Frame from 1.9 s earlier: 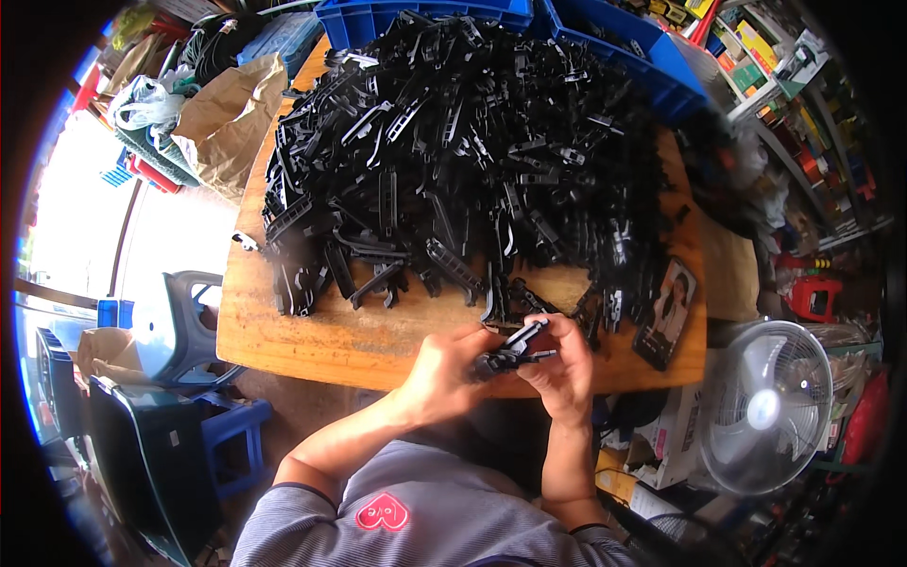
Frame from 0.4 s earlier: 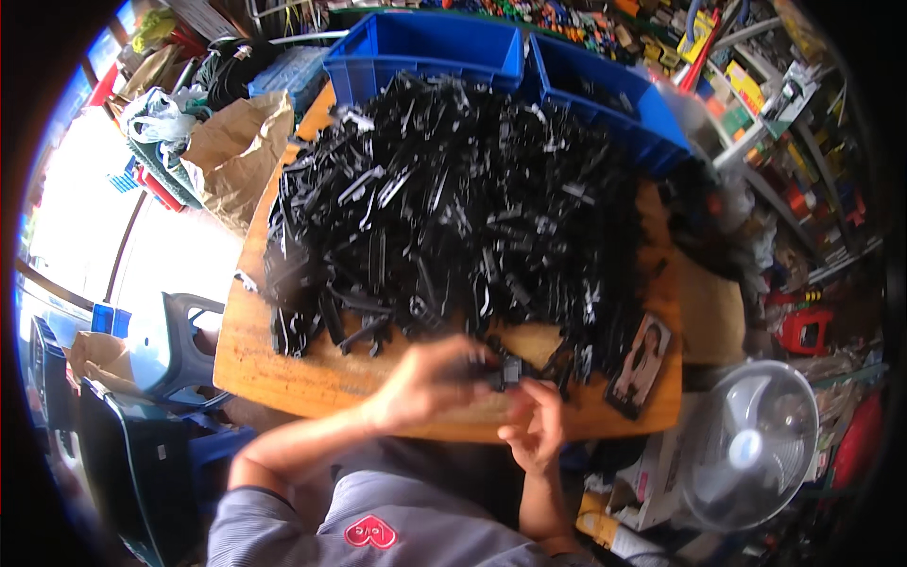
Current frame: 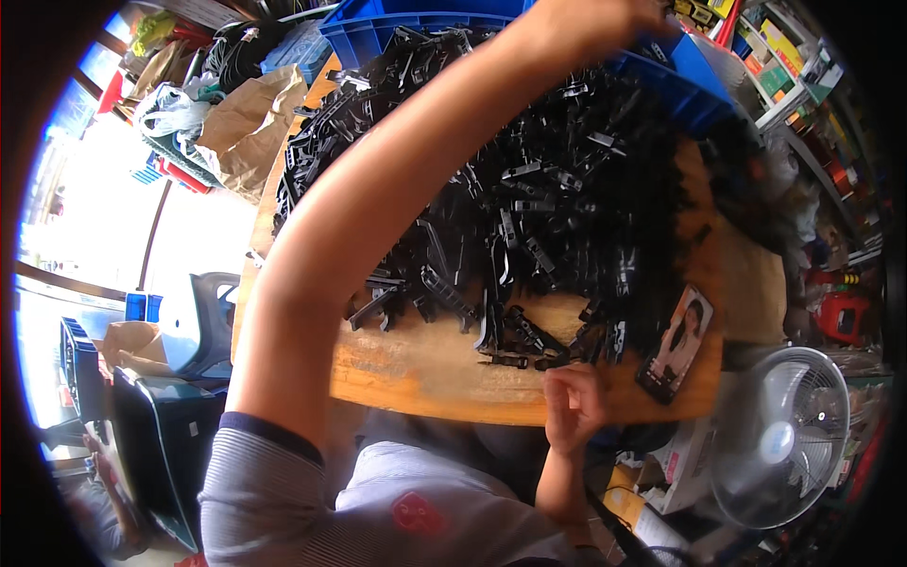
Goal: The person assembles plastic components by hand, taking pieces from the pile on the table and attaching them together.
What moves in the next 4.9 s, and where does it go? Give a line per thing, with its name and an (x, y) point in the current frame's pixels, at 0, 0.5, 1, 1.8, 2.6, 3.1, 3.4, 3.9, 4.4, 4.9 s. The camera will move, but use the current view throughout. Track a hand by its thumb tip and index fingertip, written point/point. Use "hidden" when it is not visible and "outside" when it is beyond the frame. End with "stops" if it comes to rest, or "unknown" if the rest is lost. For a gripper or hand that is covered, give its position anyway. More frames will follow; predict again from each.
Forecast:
black plastic lever: (448, 295) (454, 311) (461, 330) (496, 348) (505, 362) (512, 374) (516, 388) (493, 415) hidden hidden
small black plastic clip: (533, 330) (529, 323) (517, 337) (532, 381) (539, 387) (529, 387) (522, 404) hidden hidden hidden
left hand: (655, 34)/(648, 13) (436, 310)/(456, 293) (459, 350)/(467, 313) (494, 369)/(508, 362) (497, 386)/(500, 363) (516, 408)/(500, 374) (514, 418)/(501, 390) (487, 433)/(495, 398) (479, 363)/(485, 339) (437, 369)/(446, 331)
right hand: (546, 381)/(549, 375) (537, 334)/(542, 326) (523, 349)/(526, 334) (511, 387)/(530, 370) (536, 395)/(553, 378) (520, 398)/(546, 383) (514, 411)/(533, 372) (474, 432)/(496, 408) (551, 334)/(551, 305) (484, 388)/(485, 368)

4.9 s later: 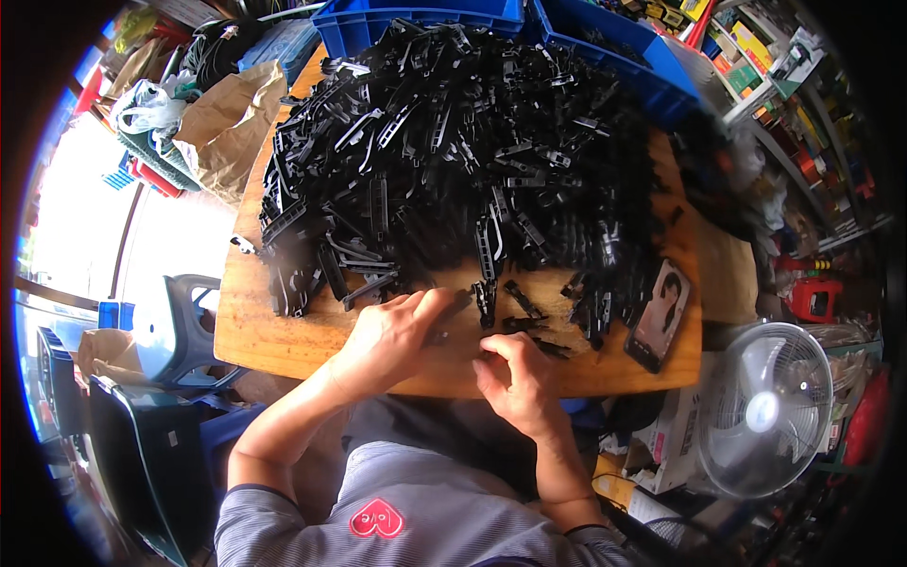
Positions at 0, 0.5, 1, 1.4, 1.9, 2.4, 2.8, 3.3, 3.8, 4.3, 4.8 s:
black plastic lever: (449, 309) (510, 340) (511, 340) (519, 362) (502, 370) (432, 344) (333, 318) hidden hidden hidden hidden
small black plastic clip: (489, 349) (520, 362) (516, 353) hidden hidden hidden hidden hidden hidden hidden hidden
black plastic lever: hidden hidden (368, 288) (368, 288) (368, 288) (368, 288) (364, 287) (490, 302) (501, 337) (504, 339) (510, 366)
small black plastic clip: (523, 299) (523, 299) (523, 299) (523, 299) (523, 299) (523, 299) (519, 290) (502, 338) (510, 349) (512, 355) hidden
left hand: (434, 347)/(443, 306) (482, 376)/(495, 349) (503, 378)/(500, 339) (501, 388)/(501, 356) (504, 393)/(513, 334) (432, 351)/(428, 321) (347, 311)/(343, 286) (476, 330)/(467, 317) (488, 370)/(488, 336) (492, 378)/(480, 346) (494, 397)/(489, 361)
right hand: (483, 363)/(485, 340) (518, 377)/(529, 342) (504, 370)/(529, 338) (500, 383)/(524, 345) (488, 381)/(510, 355) (507, 336)/(523, 309) (527, 305)/(530, 297) (514, 356)/(518, 339) (512, 359)/(522, 335) (505, 368)/(528, 323) (502, 387)/(517, 352)

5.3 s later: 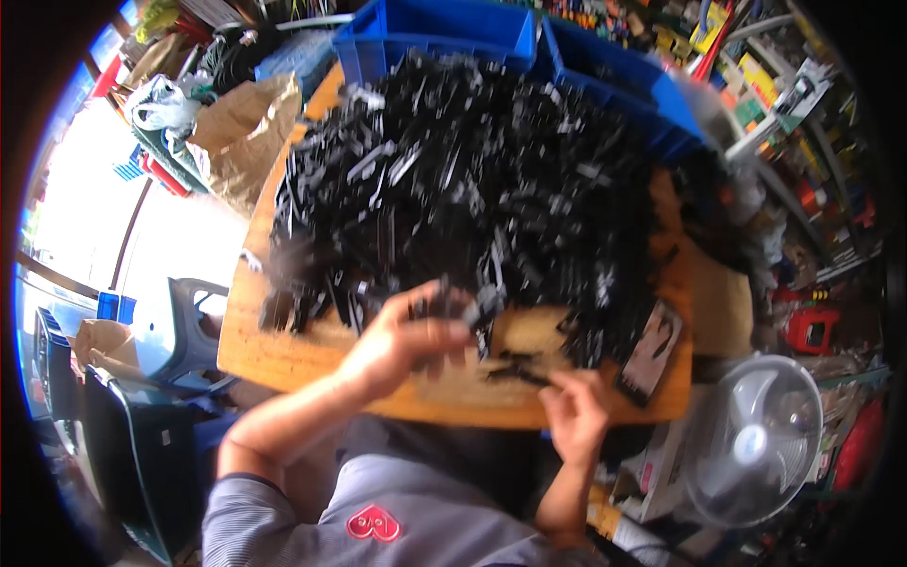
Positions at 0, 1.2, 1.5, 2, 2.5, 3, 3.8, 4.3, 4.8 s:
black plastic lever: hidden hidden (420, 319) (496, 358) (514, 375) (510, 388) (520, 413) (433, 419) hidden
small black plastic clip: hidden (501, 369) (520, 387) (525, 380) (528, 392) (532, 392) hidden hidden hidden
left hand: (474, 330)/(477, 324) (345, 304)/(350, 279) (404, 341)/(402, 310) (491, 382)/(486, 366) (491, 402)/(497, 374) (510, 412)/(489, 386) (511, 435)/(494, 409) (443, 413)/(452, 383) (410, 378)/(417, 341)
right hand: (532, 396)/(543, 377) (510, 377)/(516, 365) (515, 394)/(525, 370) (521, 392)/(531, 369) (514, 402)/(524, 381) (509, 402)/(525, 372) (509, 430)/(517, 395) (481, 413)/(487, 388) (480, 382)/(483, 359)

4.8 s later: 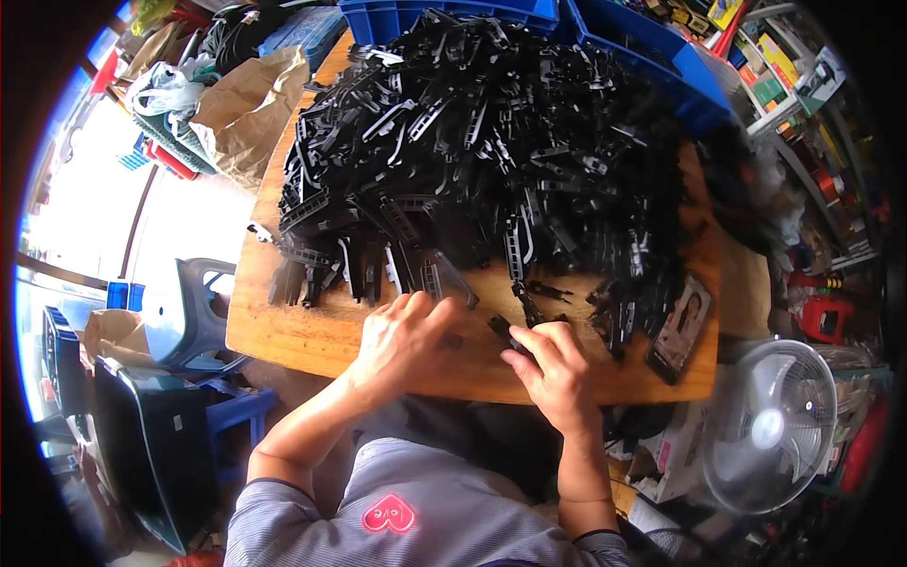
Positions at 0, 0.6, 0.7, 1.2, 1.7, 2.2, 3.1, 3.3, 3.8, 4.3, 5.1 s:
black plastic lever: (432, 283) (519, 328) (538, 338) (536, 341) (538, 374) (513, 392) hidden hidden hidden hidden hidden
small black plastic clip: hidden (529, 355) (538, 356) (550, 355) hidden hidden hidden hidden hidden hidden hidden
black plastic lever: hidden hidden hidden hidden hidden hidden (492, 341) (541, 345) (528, 361) (533, 358) (539, 376)
small black plastic clip: hidden hidden hidden hidden (500, 333) (500, 333) (535, 377) (554, 369) (550, 367) (548, 369) hidden
left hand: (438, 349)/(447, 309) (497, 344)/(505, 312) (506, 356)/(520, 325) (520, 374)/(517, 338) (525, 397)/(520, 363) (501, 406)/(530, 347) (489, 364)/(491, 334) (507, 372)/(513, 345) (522, 389)/(518, 352) (524, 391)/(514, 356) (528, 401)/(518, 367)
right hand: (514, 354)/(519, 329) (545, 370)/(552, 354) (546, 371)/(556, 353) (538, 364)/(553, 343) (536, 394)/(557, 356) (504, 394)/(525, 369) (529, 383)/(534, 364) (544, 381)/(561, 350) (532, 377)/(552, 341) (532, 379)/(556, 342) (534, 394)/(550, 365)

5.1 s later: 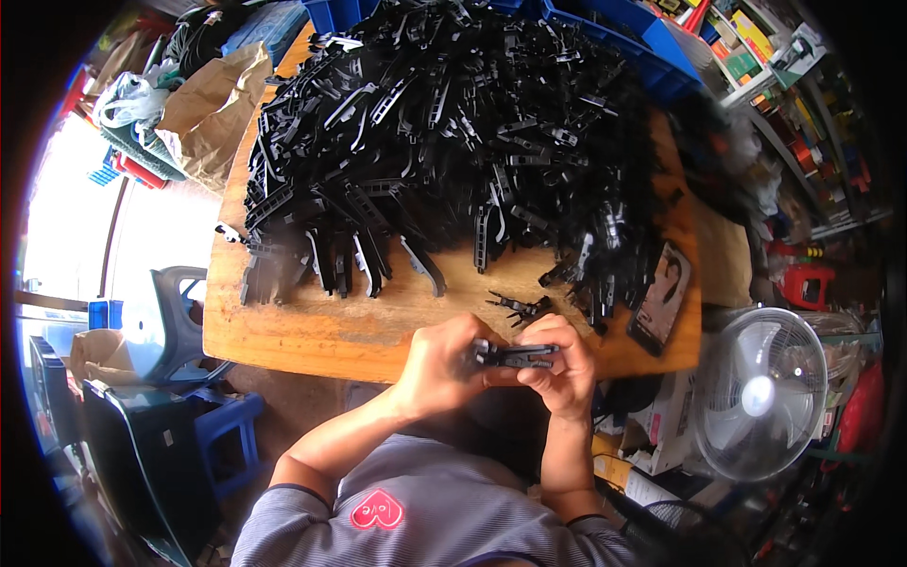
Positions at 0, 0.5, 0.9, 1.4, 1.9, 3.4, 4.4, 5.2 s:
black plastic lever: (519, 356) (460, 317) outside hidden hidden hidden hidden hidden
black plastic lever: (424, 265) (424, 265) (424, 265) (404, 256) (480, 337) (478, 368) (511, 347) (455, 373)
left hand: (509, 382)/(496, 348) (481, 342)/(480, 315) outside (427, 311)/(425, 290) (440, 343)/(465, 319) (470, 373)/(468, 328) (508, 377)/(499, 345) (466, 363)/(461, 340)
right hand: (515, 374)/(529, 343) (552, 312)/(555, 287) (524, 303)/(520, 282) (507, 317)/(526, 298) (500, 364)/(506, 343) (459, 384)/(484, 347) (502, 365)/(513, 334) (479, 372)/(487, 341)

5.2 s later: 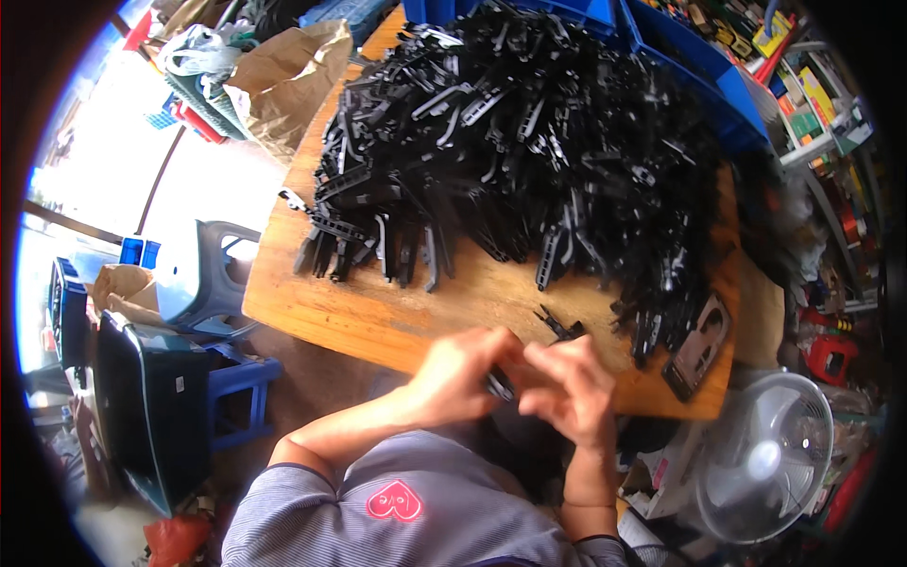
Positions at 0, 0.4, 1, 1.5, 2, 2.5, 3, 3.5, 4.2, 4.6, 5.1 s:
black plastic lever: (499, 384) (447, 317) (521, 360) (533, 389) (525, 394) (521, 383) (529, 399) hidden hidden hidden hidden
black plastic lever: hidden hidden (583, 366) (567, 362) (568, 375) (565, 379) (569, 381) (516, 343) (475, 321) (474, 316) (493, 329)
small black plastic clip: (551, 322) (571, 309) (596, 384) (583, 377) (581, 386) hidden hidden hidden hidden hidden hidden
small black plastic clip: (571, 333) (571, 333) (571, 333) (571, 333) (571, 333) (571, 333) (571, 333) (582, 323) (566, 349) (570, 345) (569, 373)
left hand: (510, 377)/(512, 353) (448, 315)/(444, 290) (558, 394)/(560, 374) (545, 396)/(552, 357) (548, 403)/(551, 371) (549, 405)/(542, 377) (543, 402)/(543, 374) (491, 345)/(506, 325) (462, 346)/(480, 314) (446, 321)/(477, 289) (492, 338)/(499, 316)
right hand: (522, 387)/(537, 360) (566, 323)/(579, 304) (586, 396)/(605, 372) (565, 385)/(589, 366) (564, 394)/(581, 360) (564, 395)/(579, 368) (565, 388)/(576, 365) (581, 355)/(571, 328) (555, 345)/(567, 321) (563, 355)/(575, 327) (561, 380)/(580, 357)

